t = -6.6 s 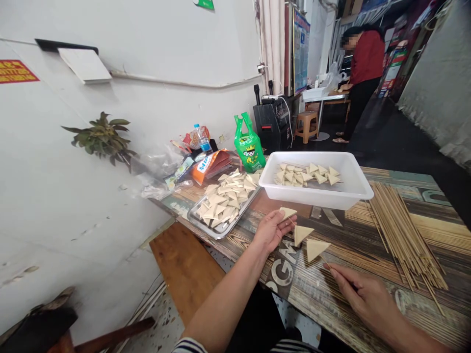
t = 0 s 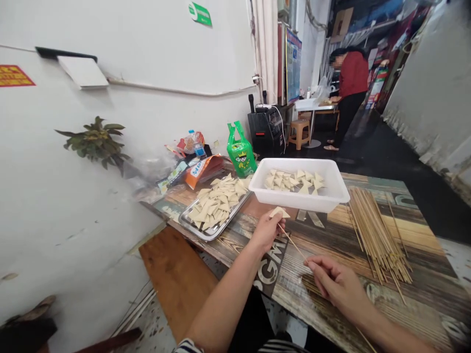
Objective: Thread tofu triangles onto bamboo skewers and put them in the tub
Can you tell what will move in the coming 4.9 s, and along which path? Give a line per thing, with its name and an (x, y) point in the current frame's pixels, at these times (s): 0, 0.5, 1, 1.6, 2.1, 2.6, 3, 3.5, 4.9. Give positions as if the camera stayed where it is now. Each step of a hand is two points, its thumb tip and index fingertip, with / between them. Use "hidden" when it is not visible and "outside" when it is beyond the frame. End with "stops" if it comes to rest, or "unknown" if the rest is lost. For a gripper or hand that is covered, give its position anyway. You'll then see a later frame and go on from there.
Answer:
bamboo skewer: (325, 285) (327, 289) (323, 283) (323, 283) (323, 285) (318, 281) (316, 282) (316, 279) hidden
left hand: (283, 212)/(286, 212) (277, 218)/(277, 217) (272, 215)/(273, 215) (275, 216)/(277, 216) (278, 219)/(278, 219) (278, 217)/(280, 217) (275, 217)/(275, 216) (279, 219)/(279, 218) (210, 210)/(207, 209)
right hand: (308, 265)/(303, 266) (309, 262)/(300, 261) (308, 260)/(299, 258) (307, 260)/(298, 256) (307, 258)/(297, 257) (303, 258)/(297, 260) stops

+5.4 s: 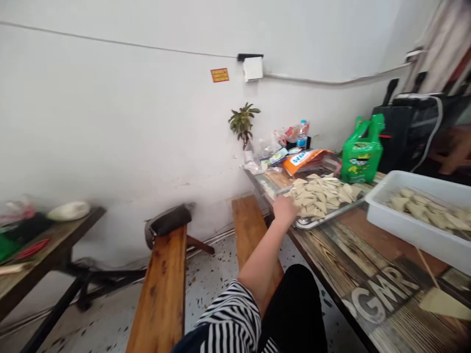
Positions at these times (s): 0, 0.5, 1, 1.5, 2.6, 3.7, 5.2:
bamboo skewer: hidden hidden (450, 350) (444, 352) (442, 352) outside (426, 341)
tofu triangle: hidden hidden (418, 303) (412, 303) (409, 302) (417, 305) (398, 294)
tofu triangle: hidden (315, 203) (375, 237) (369, 233) (373, 238) (378, 242) (363, 242)
left hand: (305, 207)/(297, 205) (324, 212)/(322, 200) (377, 238)/(378, 229) (367, 232)/(366, 228) (371, 238)/(369, 235) (373, 235)/(374, 236) (363, 238)/(366, 236)

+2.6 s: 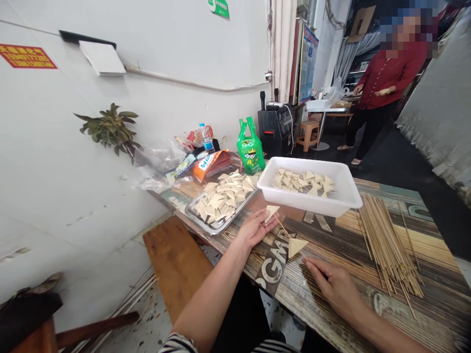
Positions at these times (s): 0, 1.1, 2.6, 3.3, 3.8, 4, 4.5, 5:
bamboo skewer: (312, 267) (312, 267) (306, 266) (314, 256) (318, 249) (314, 254) stops
tofu triangle: (295, 246) (295, 247) (290, 245) (304, 241) (309, 235) (304, 238) (298, 238) (301, 240)
tofu triangle: (271, 212) (272, 214) (268, 217) (291, 220) (302, 224) (297, 228) stops
left hand: (269, 212)/(268, 211) (268, 211)/(269, 211) (267, 214)/(270, 211) (287, 216)/(294, 216) (271, 202)/(269, 196) (232, 197)/(228, 192) (220, 199)/(215, 196) (219, 205)/(217, 200)
right hand: (308, 265)/(299, 262) (306, 264)/(296, 271) (304, 261)/(304, 278) (316, 267)/(312, 257) (320, 261)/(315, 253) (314, 259)/(309, 255) (311, 262)/(304, 256) (311, 263)/(305, 257)

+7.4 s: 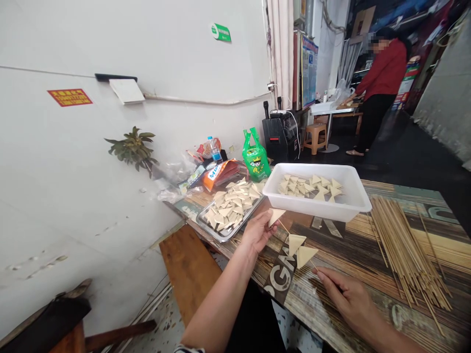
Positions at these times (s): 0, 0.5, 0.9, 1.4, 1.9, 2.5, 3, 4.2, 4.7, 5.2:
bamboo skewer: (317, 271) (318, 269) (319, 269) (320, 270) (321, 265) (343, 192) hidden hidden hidden hidden
tofu triangle: (304, 256) (305, 255) (307, 254) (307, 253) (308, 250) (325, 184) hidden hidden hidden hidden
tofu triangle: (294, 243) (296, 241) (297, 241) (298, 241) (299, 237) (312, 178) hidden hidden hidden hidden
tofu triangle: (276, 216) (279, 216) (283, 220) (286, 221) (287, 221) (297, 171) hidden hidden hidden hidden
bamboo skewer: (430, 240) (430, 240) (430, 240) (430, 240) (430, 240) hidden hidden hidden (443, 250) (351, 251)
left hand: (272, 211)/(274, 212) (275, 213)/(276, 214) (280, 215)/(281, 216) (283, 218)/(285, 217) (279, 215)/(283, 215) (283, 231)/(281, 218) (284, 233)/(284, 222) (276, 232)/(277, 222) (278, 231)/(280, 223) (276, 227)/(278, 216)
right hand: (321, 277)/(311, 272) (321, 277)/(312, 271) (322, 277)/(312, 270) (322, 277)/(313, 270) (323, 272)/(314, 269) (338, 191)/(341, 200) (327, 181)/(326, 186) unknown

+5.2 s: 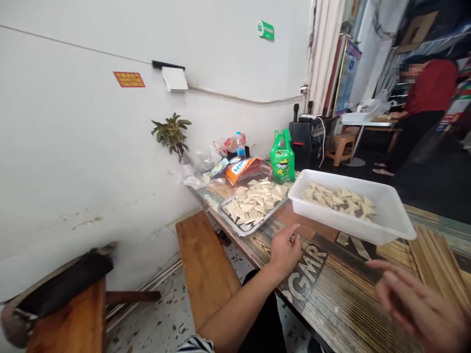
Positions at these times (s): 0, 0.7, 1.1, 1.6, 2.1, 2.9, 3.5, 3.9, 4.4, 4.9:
bamboo skewer: (383, 277) (344, 288) (342, 290) (355, 293) (348, 295) (347, 297) (348, 299) (348, 293) (344, 284) (347, 281)
tofu triangle: hidden hidden hidden (303, 226) (303, 231) (305, 234) (311, 237) (323, 246) (319, 239) (334, 259)
left hand: (297, 233)/(301, 222) (256, 190)/(246, 192) (258, 191)/(252, 188) (302, 223)/(301, 216) (300, 228)/(303, 226) (304, 229)/(306, 229) (309, 234)/(310, 233) (321, 245)/(322, 242) (317, 237)/(319, 236) (260, 212)/(263, 206)
right hand: (374, 280)/(358, 272) (340, 290)/(338, 310) (340, 291)/(334, 304) (347, 291)/(333, 274) (346, 294)/(334, 279) (345, 293)/(333, 278) (344, 291)/(332, 283) (344, 287)/(336, 285) (349, 298)/(342, 284) (348, 291)/(340, 283)

